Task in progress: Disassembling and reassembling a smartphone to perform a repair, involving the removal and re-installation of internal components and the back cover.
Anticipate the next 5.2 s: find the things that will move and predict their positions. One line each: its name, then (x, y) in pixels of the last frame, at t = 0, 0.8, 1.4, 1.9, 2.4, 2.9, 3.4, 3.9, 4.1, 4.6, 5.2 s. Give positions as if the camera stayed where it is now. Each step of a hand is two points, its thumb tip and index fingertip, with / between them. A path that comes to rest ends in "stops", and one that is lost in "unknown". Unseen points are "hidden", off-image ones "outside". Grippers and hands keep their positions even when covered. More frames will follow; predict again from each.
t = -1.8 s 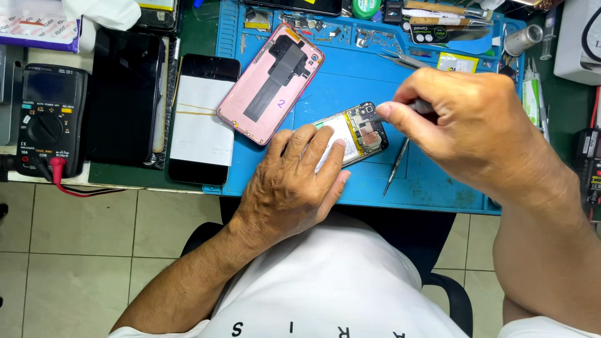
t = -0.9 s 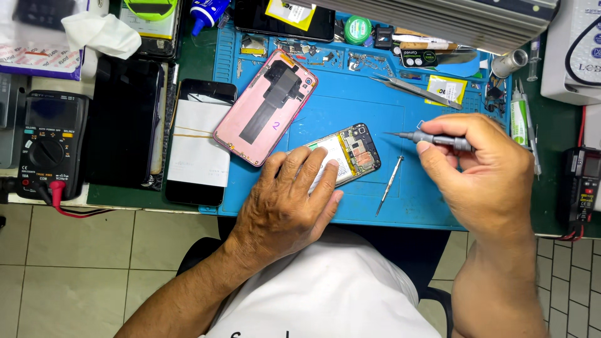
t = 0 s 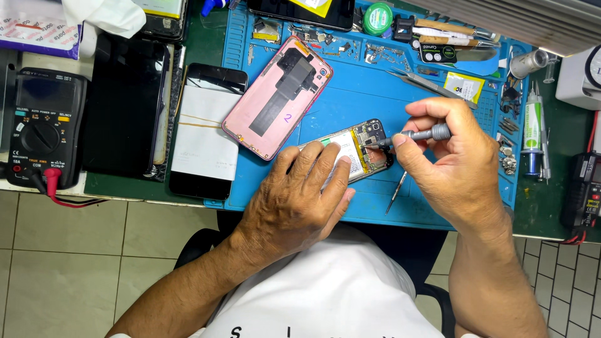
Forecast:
grey precision screwdriver: (411, 137) (387, 134) (389, 132) (378, 138) (382, 136) (385, 128) (382, 135) stops
right hand: (397, 137)/(411, 110) (372, 144)/(376, 125) (369, 143)/(389, 123) (385, 151)/(367, 129) (366, 155)/(388, 137) (375, 138)/(389, 132) (378, 148)/(367, 117) (379, 147)/(367, 121) (372, 147)/(368, 119) (375, 149)/(366, 105) (372, 148)/(357, 95)

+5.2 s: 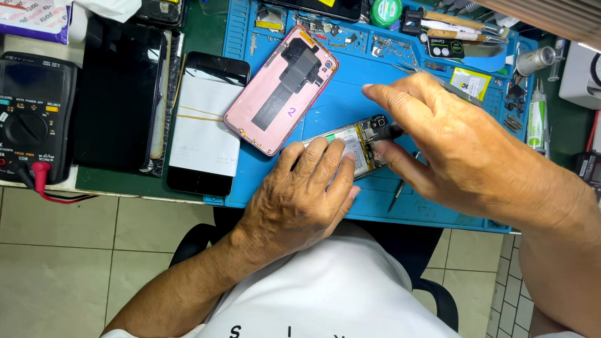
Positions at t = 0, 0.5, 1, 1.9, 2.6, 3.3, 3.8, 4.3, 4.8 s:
grey precision screwdriver: (391, 131) (394, 128) (399, 128) (411, 131) (420, 161) (433, 177) (430, 184) (434, 191) (426, 186)
left hand: (357, 184)/(350, 156) (357, 183)/(349, 155) (357, 183)/(349, 155) (358, 184)/(352, 155) (383, 169)/(379, 160) (410, 186)/(404, 190) (413, 199)/(404, 205) (414, 205)/(407, 206) (404, 197)/(408, 178)
right hand: (381, 145)/(369, 91) (380, 133)/(382, 106) (379, 139)/(382, 97) (388, 133)/(398, 123) (439, 153)/(420, 151) (438, 159)/(416, 169) (436, 172)/(416, 170) (436, 192)/(422, 180) (427, 187)/(418, 176)

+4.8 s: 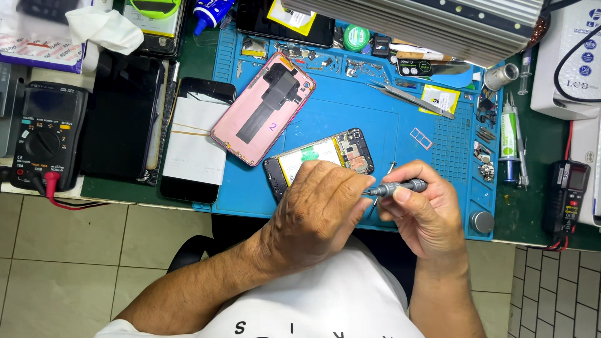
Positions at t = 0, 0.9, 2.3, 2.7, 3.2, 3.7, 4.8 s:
grey precision screwdriver: (393, 189) (385, 202) (386, 198) (386, 203) (379, 198) (378, 205) (367, 204)
left hand: (369, 198)/(369, 180) (357, 195)/(341, 212) (364, 191)/(349, 202) (358, 192)/(346, 219) (369, 196)/(348, 206) (364, 199)/(348, 209) (353, 196)/(344, 225)
right hand: (397, 191)/(391, 181) (384, 206)/(375, 205) (392, 206)/(391, 194) (389, 213)/(390, 193) (375, 210)/(366, 193) (377, 215)/(368, 198) (367, 213)/(369, 194)

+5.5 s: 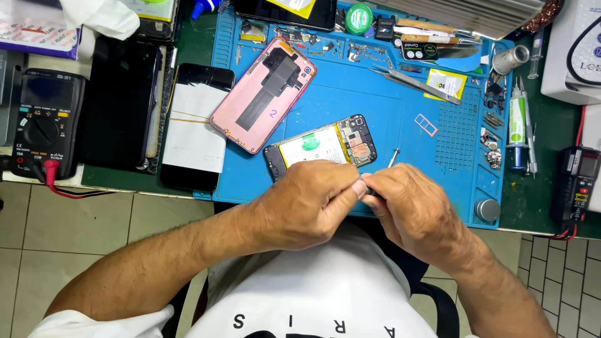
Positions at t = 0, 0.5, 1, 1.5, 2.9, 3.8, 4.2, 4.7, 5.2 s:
grey precision screwdriver: (370, 191) (375, 192) (365, 194) (373, 199) (370, 196) (394, 185) (401, 152) (390, 133) (364, 134)
left hand: (362, 188)/(336, 203) (357, 183)/(348, 196) (347, 188)/(344, 222) (350, 191)/(340, 205) (343, 188)/(332, 195) (343, 181)/(337, 192) (328, 160)/(326, 138) (317, 153)/(308, 147) (318, 153)/(309, 149)
right hand: (368, 201)/(366, 183) (375, 208)/(365, 183) (366, 205)/(365, 183) (373, 216)/(364, 190) (370, 207)/(370, 183) (402, 195)/(412, 171) (405, 153)/(421, 124) (397, 126)/(409, 102) (367, 130)/(370, 118)

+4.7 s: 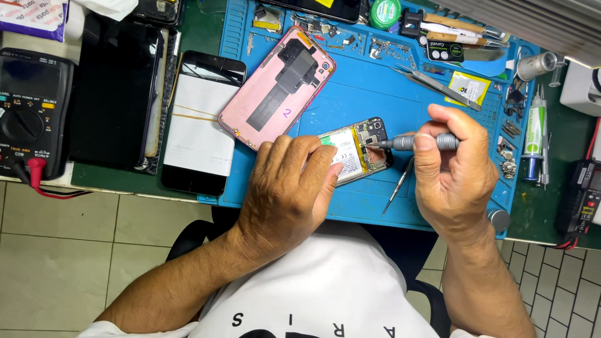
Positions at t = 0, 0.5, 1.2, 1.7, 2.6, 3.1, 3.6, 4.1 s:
grey precision screwdriver: (415, 143) (389, 144) (379, 144) (382, 134) (380, 141) (378, 142) (392, 134) (388, 134)
left hand: (335, 161)/(328, 154) (337, 161)/(328, 156) (337, 164)/(326, 161) (340, 164)/(325, 166) (338, 163)/(323, 169) stops
right hand: (424, 137)/(438, 111) (393, 140)/(396, 127) (390, 147)/(366, 132) (370, 133)/(393, 143) (373, 159)/(366, 119) (396, 147)/(360, 122) (374, 144)/(379, 113) (379, 138)/(383, 125)

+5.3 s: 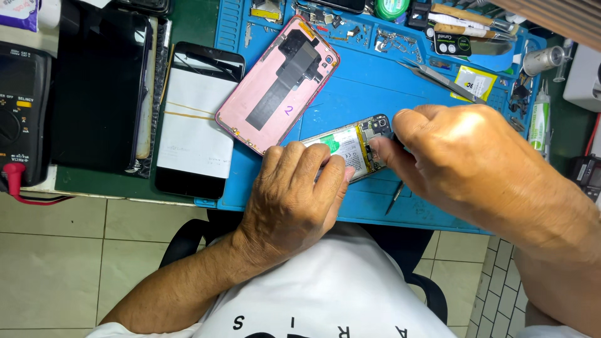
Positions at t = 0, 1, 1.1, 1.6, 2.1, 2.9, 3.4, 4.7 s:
grey precision screwdriver: (396, 137) (401, 134) (393, 137) (392, 135) (391, 137) (408, 133) (423, 125) (420, 194)
left hand: (348, 164)/(331, 172) (348, 164)/(329, 174) (348, 164)/(329, 174) (348, 166)/(329, 176) (349, 165)/(331, 175) (350, 166)/(333, 176) (352, 166)/(334, 175) (377, 200)/(372, 210)
right hand: (383, 140)/(425, 150) (380, 135)/(432, 145) (379, 147)/(400, 125) (382, 154)/(389, 115) (392, 151)/(401, 132) (380, 130)/(436, 142) (401, 131)/(416, 128) (404, 205)/(408, 177)

